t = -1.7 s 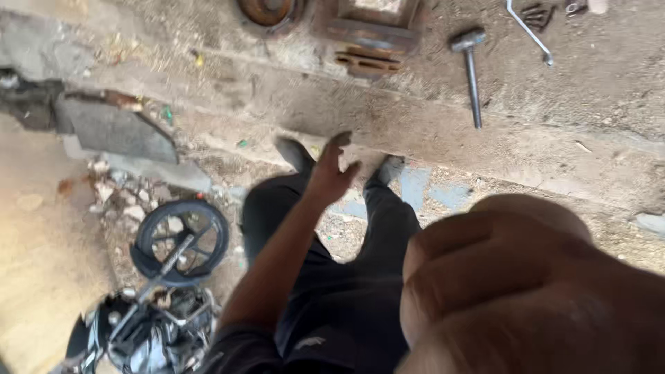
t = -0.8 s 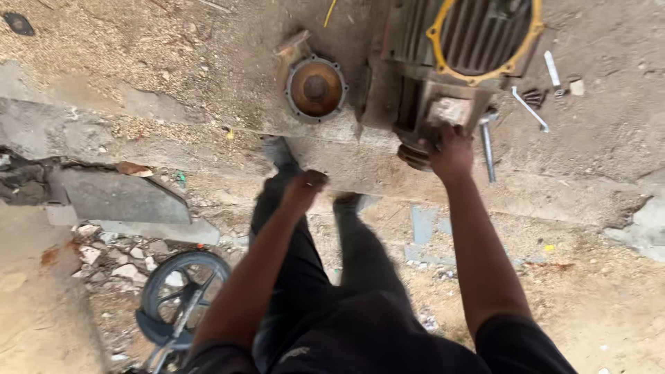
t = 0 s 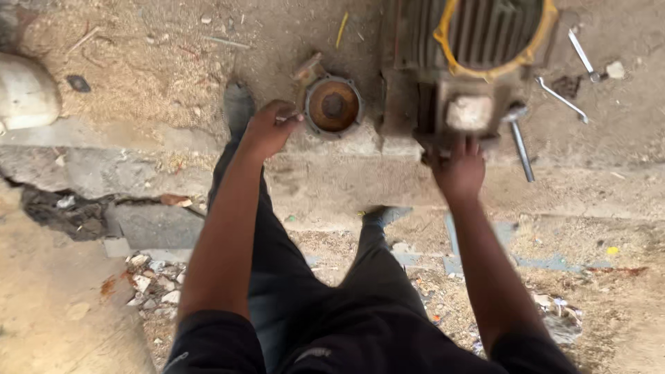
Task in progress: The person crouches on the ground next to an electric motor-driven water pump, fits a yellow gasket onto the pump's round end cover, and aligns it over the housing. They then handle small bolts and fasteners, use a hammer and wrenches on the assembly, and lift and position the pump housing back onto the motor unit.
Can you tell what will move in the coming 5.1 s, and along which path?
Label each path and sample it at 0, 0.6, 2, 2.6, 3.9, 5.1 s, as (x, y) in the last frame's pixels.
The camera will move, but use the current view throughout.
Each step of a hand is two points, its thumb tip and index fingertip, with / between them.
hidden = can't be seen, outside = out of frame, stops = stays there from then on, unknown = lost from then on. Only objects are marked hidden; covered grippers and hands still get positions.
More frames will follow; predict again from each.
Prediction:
rusty round pump housing: (332, 105) (335, 109) (314, 142) (317, 147) (326, 134) (299, 122)
yellow ring gasket: (495, 23) (495, 23) (495, 23) (495, 23) (495, 23) (504, 56)
left hand: (301, 115)/(290, 104) (316, 78)/(307, 71) (281, 165)/(277, 169) (281, 161)/(287, 171) (312, 129)/(280, 139) (287, 106)/(271, 75)
right hand: (429, 151)/(452, 138) (329, 154)/(353, 148) (292, 201)/(301, 168) (293, 193)/(304, 159) (306, 162)/(320, 123) (588, 63)/(590, 65)

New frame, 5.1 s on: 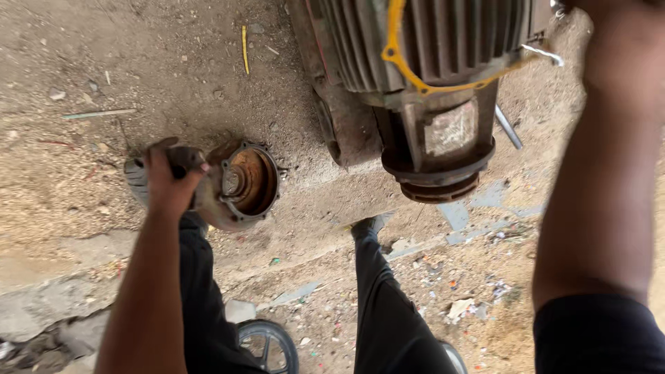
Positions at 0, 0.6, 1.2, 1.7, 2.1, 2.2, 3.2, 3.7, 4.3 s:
rusty round pump housing: (233, 184) (214, 177) (212, 170) (204, 171) stops
yellow ring gasket: (468, 36) (341, 253) (272, 212) (231, 197) (214, 163) (214, 162) (225, 164) (224, 169) (224, 169)
left hand: (210, 167)/(174, 137) (204, 136)/(185, 114) (178, 109)/(172, 110) (163, 165)/(169, 158) (188, 175)/(188, 172) (186, 173)/(188, 171) (191, 175)/(192, 176) (186, 178)/(188, 174) (203, 183)/(195, 183)
right hand: (578, 12)/(580, 13) (399, 238)/(398, 223) (303, 211)/(299, 205) (252, 167)/(253, 163) (216, 134)/(218, 127) (219, 132)/(221, 126) (250, 141)/(253, 128) (270, 175)/(264, 160) (272, 173)/(260, 147)

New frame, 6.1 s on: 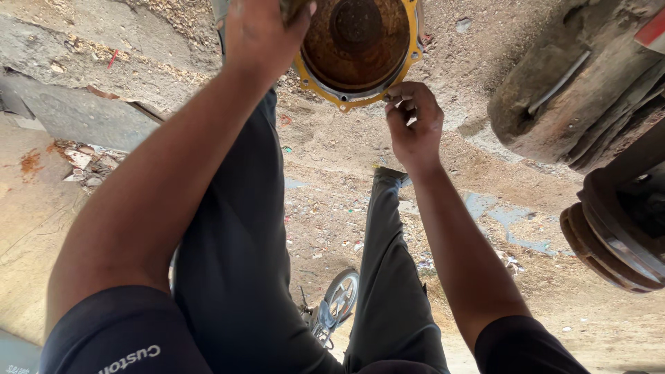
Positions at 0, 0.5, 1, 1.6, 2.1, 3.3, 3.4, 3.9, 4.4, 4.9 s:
rusty round pump housing: (354, 31) (354, 31) (354, 31) (354, 31) (354, 31) (354, 31) (354, 31) (350, 29) (362, 37) (375, 47)
yellow ring gasket: (355, 42) (353, 38) (352, 34) (357, 39) (358, 35) (358, 28) (356, 28) (356, 30) (356, 43) (356, 58)
right hand: (393, 105)/(394, 94) (398, 99)/(401, 90) (397, 93)/(397, 88) (420, 72)/(426, 67) (424, 43)/(432, 36) unknown

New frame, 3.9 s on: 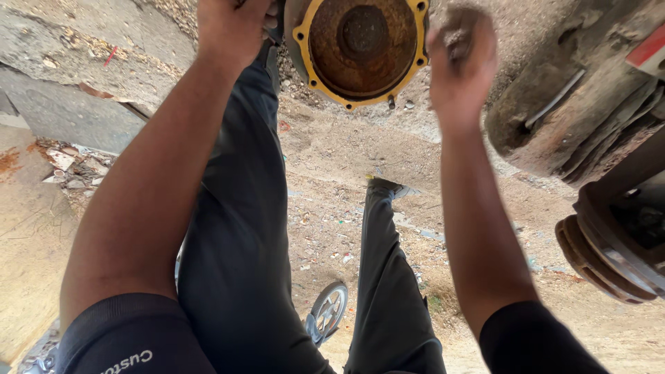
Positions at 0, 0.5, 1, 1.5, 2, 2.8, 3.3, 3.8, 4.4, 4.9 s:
rusty round pump housing: (359, 39) (368, 48) (378, 57) (383, 204) (439, 307) (503, 371) (522, 333) (526, 330) (540, 298) (539, 289)
yellow ring gasket: (362, 42) (362, 54) (362, 69) (378, 180) (430, 269) (493, 332) (510, 295) (510, 293) (528, 256) (525, 251)
right hand: (433, 29)/(448, 16) (355, 166)/(370, 148) (349, 229)/(359, 214) (338, 365)/(353, 325) (338, 300)/(363, 271) (425, 348)/(449, 333) (482, 363)/(502, 341) (488, 369)/(506, 353) (544, 323)/(567, 312) (550, 317)/(573, 310)

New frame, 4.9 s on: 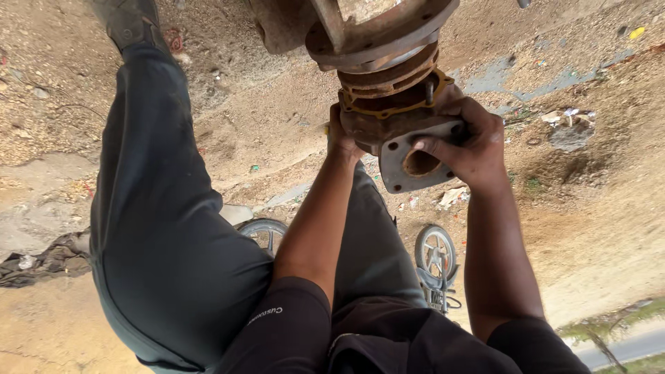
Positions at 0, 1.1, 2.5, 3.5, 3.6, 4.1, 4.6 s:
rusty round pump housing: (400, 125) (413, 116) (419, 113) (410, 111) (407, 108) (403, 98) (400, 88)
yellow ring gasket: (395, 98) (398, 86) (405, 83) (398, 79) (396, 77) (392, 67) (389, 56)
left hand: (342, 89)/(374, 79) (338, 95)/(363, 82) (344, 91)/(365, 81) (333, 88)/(360, 73) (332, 87)/(361, 70) (330, 72)/(358, 51) (328, 65)/(355, 47)
right hand: (419, 142)/(442, 118) (450, 127)/(476, 101) (460, 124)/(485, 98) (442, 114)/(468, 87) (436, 114)/(465, 86) (430, 97)/(456, 73) (435, 74)/(453, 57)

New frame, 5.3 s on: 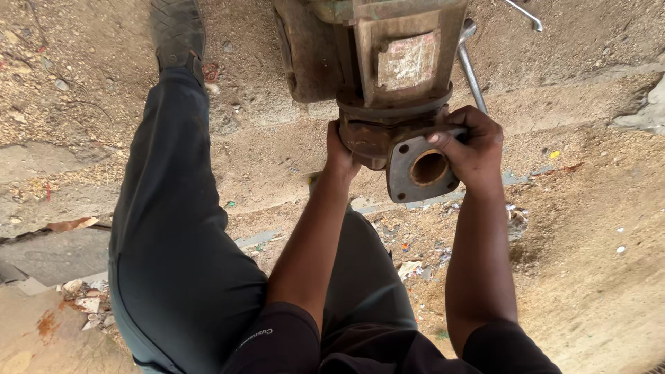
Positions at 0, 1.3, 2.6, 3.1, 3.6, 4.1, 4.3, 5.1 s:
rusty round pump housing: (399, 144) (407, 143) (363, 144) (352, 157) (368, 165) (386, 165) (384, 154) (399, 132)
left hand: (336, 117)/(364, 111) (341, 114)/(368, 103) (313, 111)/(343, 100) (317, 113)/(347, 111) (315, 114)/(342, 113) (330, 100)/(363, 100) (317, 111)/(348, 113) (396, 114)/(361, 132)
right hand: (429, 135)/(444, 125) (453, 160)/(461, 156) (445, 199)/(422, 185) (462, 151)/(436, 129) (433, 157)/(404, 123) (424, 143)/(388, 117) (420, 130)/(381, 107) (452, 116)/(414, 91)

